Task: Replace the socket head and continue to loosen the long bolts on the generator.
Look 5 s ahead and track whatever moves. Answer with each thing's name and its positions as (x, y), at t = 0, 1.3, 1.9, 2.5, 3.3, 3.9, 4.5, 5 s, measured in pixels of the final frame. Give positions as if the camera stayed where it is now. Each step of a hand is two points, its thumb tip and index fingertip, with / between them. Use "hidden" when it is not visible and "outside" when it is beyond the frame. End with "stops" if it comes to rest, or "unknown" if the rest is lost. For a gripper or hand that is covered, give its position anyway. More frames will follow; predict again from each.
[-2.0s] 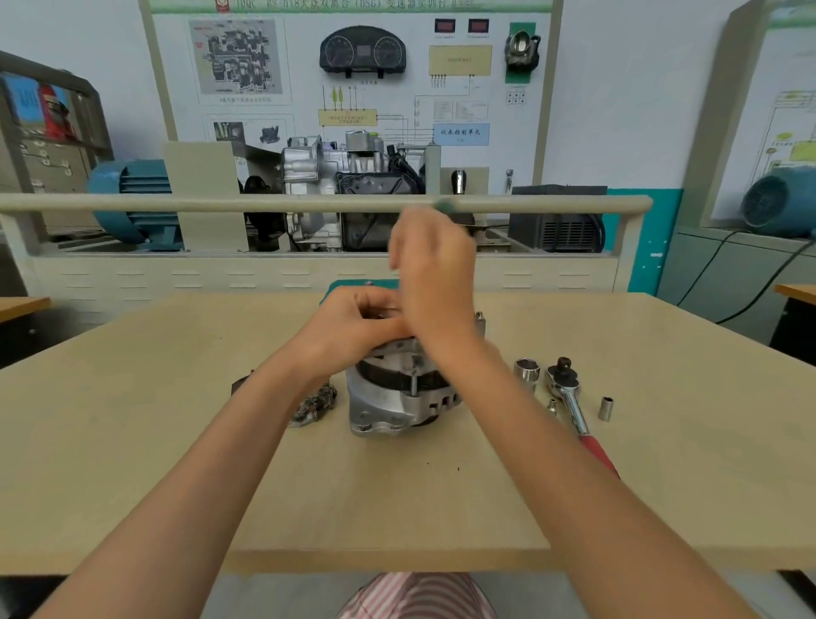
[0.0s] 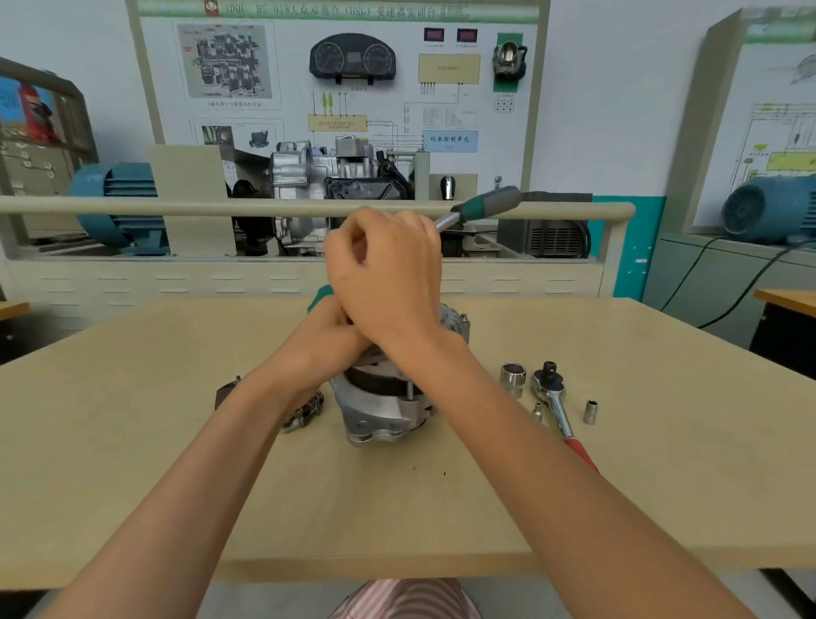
green and grey handled ratchet wrench: (454, 217) (359, 235) (386, 242) (503, 261) (490, 251) (509, 256) (513, 236) (499, 361)
silver generator (alternator): (395, 382) (400, 371) (396, 377) (389, 383) (402, 372) (400, 374) (401, 366) (399, 365)
long steel bolt: (409, 387) (400, 374) (401, 377) (399, 384) (395, 374) (402, 375) (404, 371) (396, 329)
left hand: (385, 322)/(393, 322) (414, 327)/(419, 317) (408, 337)/(402, 326) (382, 322)/(395, 317) (418, 321)/(401, 319) (417, 328)/(413, 319) (412, 328)/(418, 326) (401, 290)/(406, 290)
right hand: (338, 225)/(345, 255) (364, 216)/(376, 267) (359, 226)/(364, 270) (360, 245)/(384, 240) (368, 234)/(377, 222) (399, 231)/(408, 239) (488, 226)/(493, 251) (453, 296)/(449, 313)

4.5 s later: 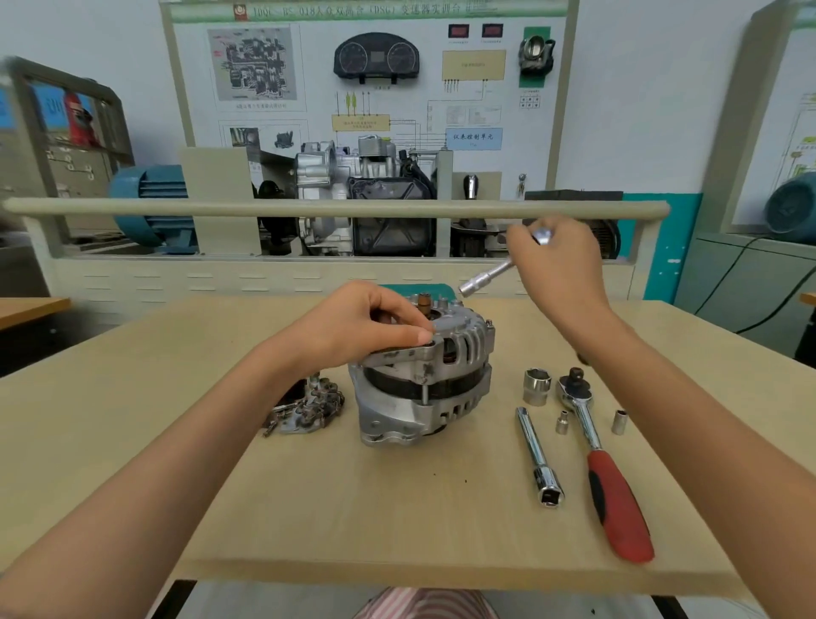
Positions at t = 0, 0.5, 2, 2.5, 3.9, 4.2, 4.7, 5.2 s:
green and grey handled ratchet wrench: (541, 239) (523, 367) (534, 378) (553, 389) (446, 258) (488, 262) (377, 252) (459, 253)
long steel bolt: (426, 376) (418, 333) hidden hidden hidden hidden hidden hidden
long steel bolt: hidden hidden hidden (484, 369) (405, 384) (401, 386) (416, 384) (411, 387)
left hand: (435, 333)/(441, 331) (424, 294)/(429, 294) (338, 277)/(349, 275) (372, 321)/(397, 305) (418, 329)/(436, 331) (413, 328)/(434, 330) (432, 319)/(450, 334) (412, 334)/(436, 347)
right hand: (515, 228)/(519, 254) (476, 299)/(473, 317) (480, 306)/(474, 309) (512, 310)/(494, 339) (381, 251)/(404, 272) (370, 243)/(396, 262) (396, 217)/(397, 270) (386, 254)/(391, 269)

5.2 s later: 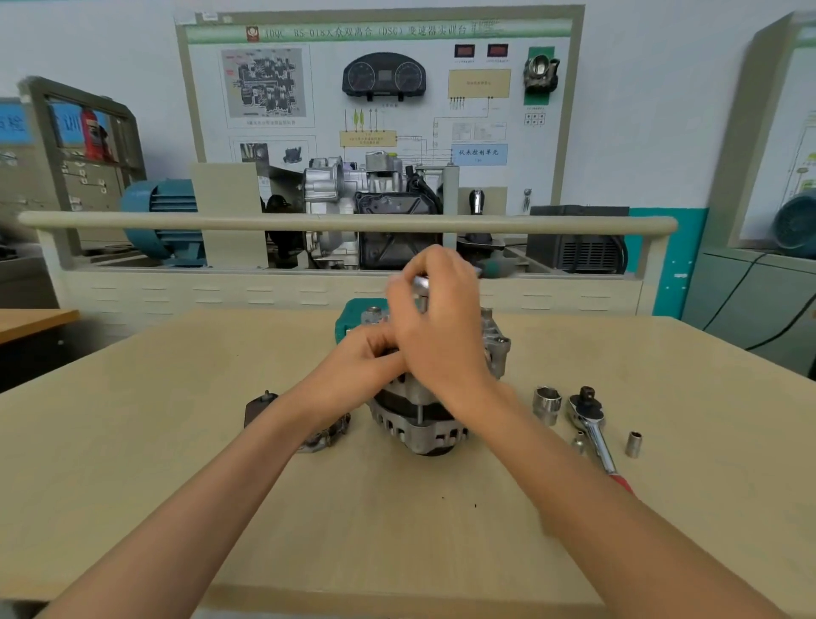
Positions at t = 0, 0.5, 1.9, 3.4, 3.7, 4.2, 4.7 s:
green and grey handled ratchet wrench: (469, 272) (479, 260) (362, 276) (403, 264) (516, 280) (396, 261) (350, 275)
long steel bolt: (421, 408) hidden (433, 407) (438, 410) (430, 413) (430, 410) (426, 408)
left hand: (421, 353)/(445, 366) (421, 364)/(444, 372) (442, 349)/(461, 358) (445, 351)/(469, 360) (426, 357)/(450, 371) (441, 359)/(462, 371) (440, 348)/(445, 360)
right hand: (396, 272)/(400, 287) (408, 288)/(410, 291) (420, 236)/(440, 285) (443, 238)/(433, 289) (418, 271)/(412, 300) (423, 236)/(411, 287) (434, 224)/(453, 273)

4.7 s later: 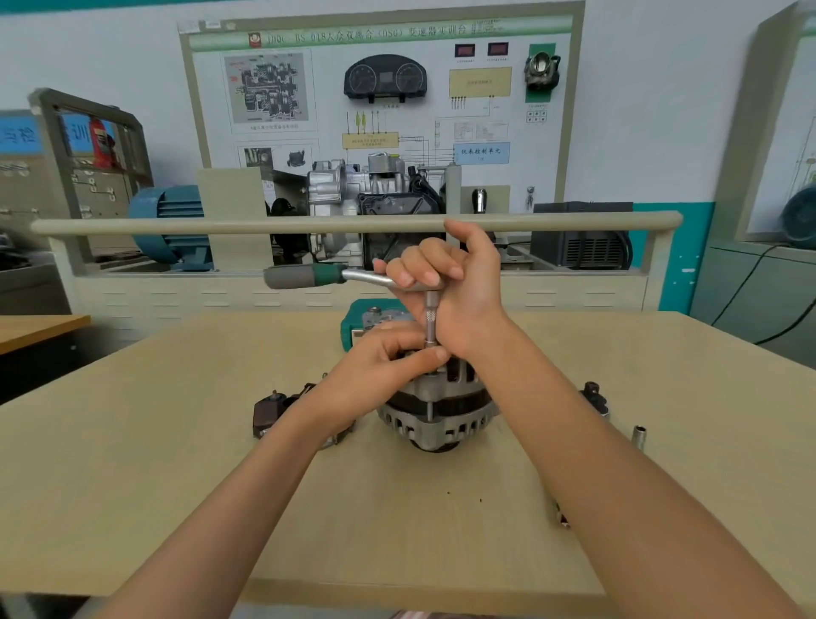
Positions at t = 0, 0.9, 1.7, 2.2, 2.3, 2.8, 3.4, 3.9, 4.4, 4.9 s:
green and grey handled ratchet wrench: (353, 274) (492, 266) (500, 269) (516, 274) (499, 266) (515, 276) (372, 268) (377, 264) (415, 285) (428, 278)
left hand: (443, 345)/(449, 357) (422, 354)/(438, 350) (418, 360)/(429, 363) (424, 348)/(444, 338) (426, 349)/(452, 351) (410, 361)/(437, 358) (436, 339)/(454, 346) (441, 344)/(457, 339) (433, 352)/(456, 361) (453, 342)/(455, 351)
right hand: (435, 223)/(454, 271) (404, 277)/(404, 290) (392, 267)/(395, 284) (394, 284)/(399, 290) (402, 261)/(400, 291) (397, 273)/(400, 292) (423, 218)/(429, 268) (428, 220)/(436, 268) (391, 259)/(403, 292) (419, 220)/(418, 271)

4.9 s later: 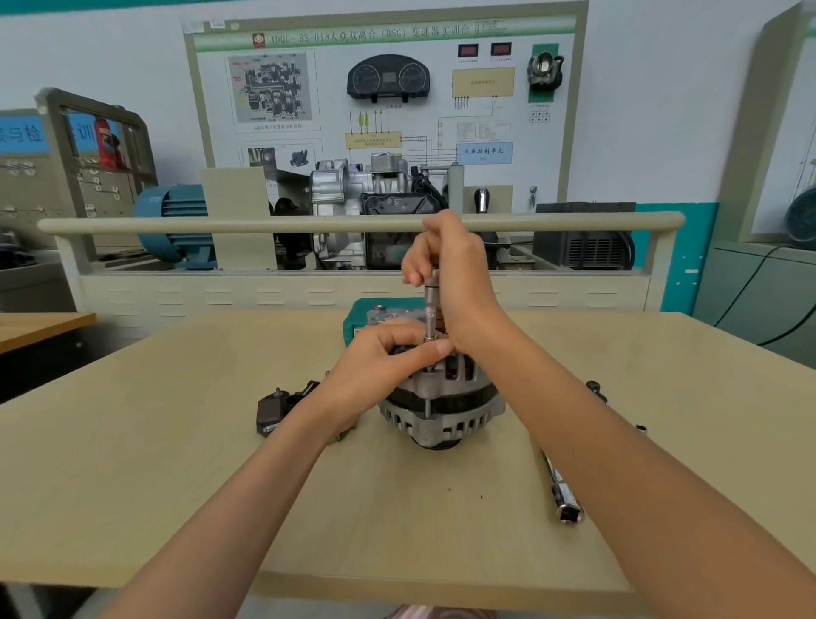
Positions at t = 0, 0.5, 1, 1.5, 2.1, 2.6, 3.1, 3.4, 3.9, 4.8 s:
green and grey handled ratchet wrench: (431, 277) (488, 257) (427, 278) (428, 278) (502, 262) (450, 262) (394, 262) (521, 273) (429, 287) (524, 282)
left hand: (455, 340)/(457, 349) (426, 355)/(432, 365) (444, 341)/(458, 345) (435, 349)/(451, 341) (433, 356)/(435, 371) (450, 355)/(460, 350) (450, 346)/(463, 342) (429, 348)/(444, 323) (435, 346)/(457, 340) (417, 343)/(447, 341)
right hand: (422, 219)/(421, 270) (388, 254)/(402, 285) (416, 233)/(411, 286) (420, 227)/(428, 267) (399, 260)/(409, 280) (422, 240)/(418, 288) (436, 217)/(446, 265) (385, 285)/(407, 286) (414, 257)/(404, 291) (393, 301)/(405, 285)

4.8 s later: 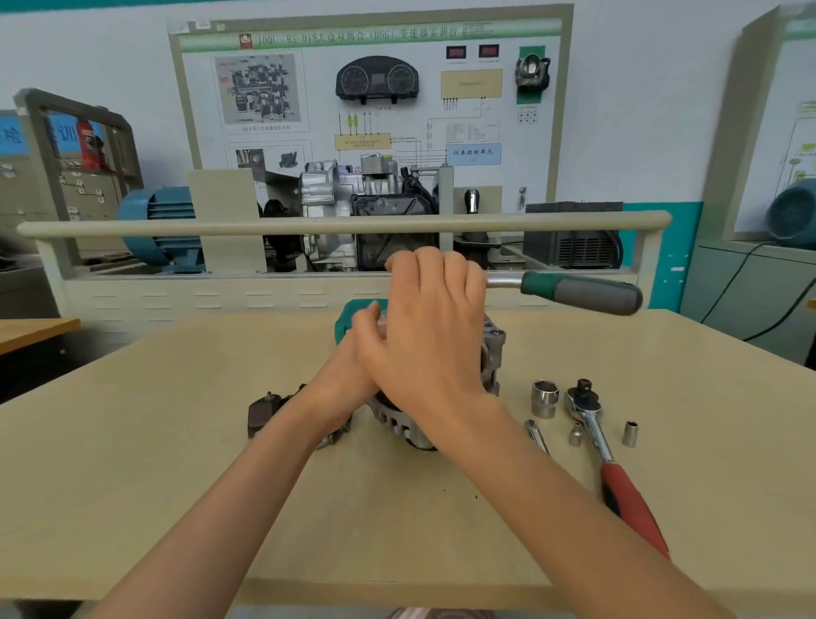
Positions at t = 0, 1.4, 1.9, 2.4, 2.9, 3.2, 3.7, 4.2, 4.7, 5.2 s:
green and grey handled ratchet wrench: (515, 281) (419, 270) (527, 282) (365, 261) (496, 257) (390, 258) (426, 269) (434, 271) (523, 277) (528, 278)
left hand: (409, 344)/(439, 341) (441, 334)/(464, 333) (418, 346)/(444, 358) (431, 329)/(456, 338) (433, 331)/(460, 344) (435, 335)/(456, 347) (438, 328)/(457, 342) (441, 332)/(463, 348) (421, 342)/(455, 337) (424, 352)/(455, 343)
right hand: (385, 302)/(397, 285) (399, 233)/(401, 288) (395, 300)/(425, 278) (407, 221)/(416, 269) (413, 232)/(399, 279) (417, 224)/(408, 271) (416, 216)/(414, 265) (438, 213)/(401, 268) (392, 279)/(411, 277) (406, 296)/(424, 279)

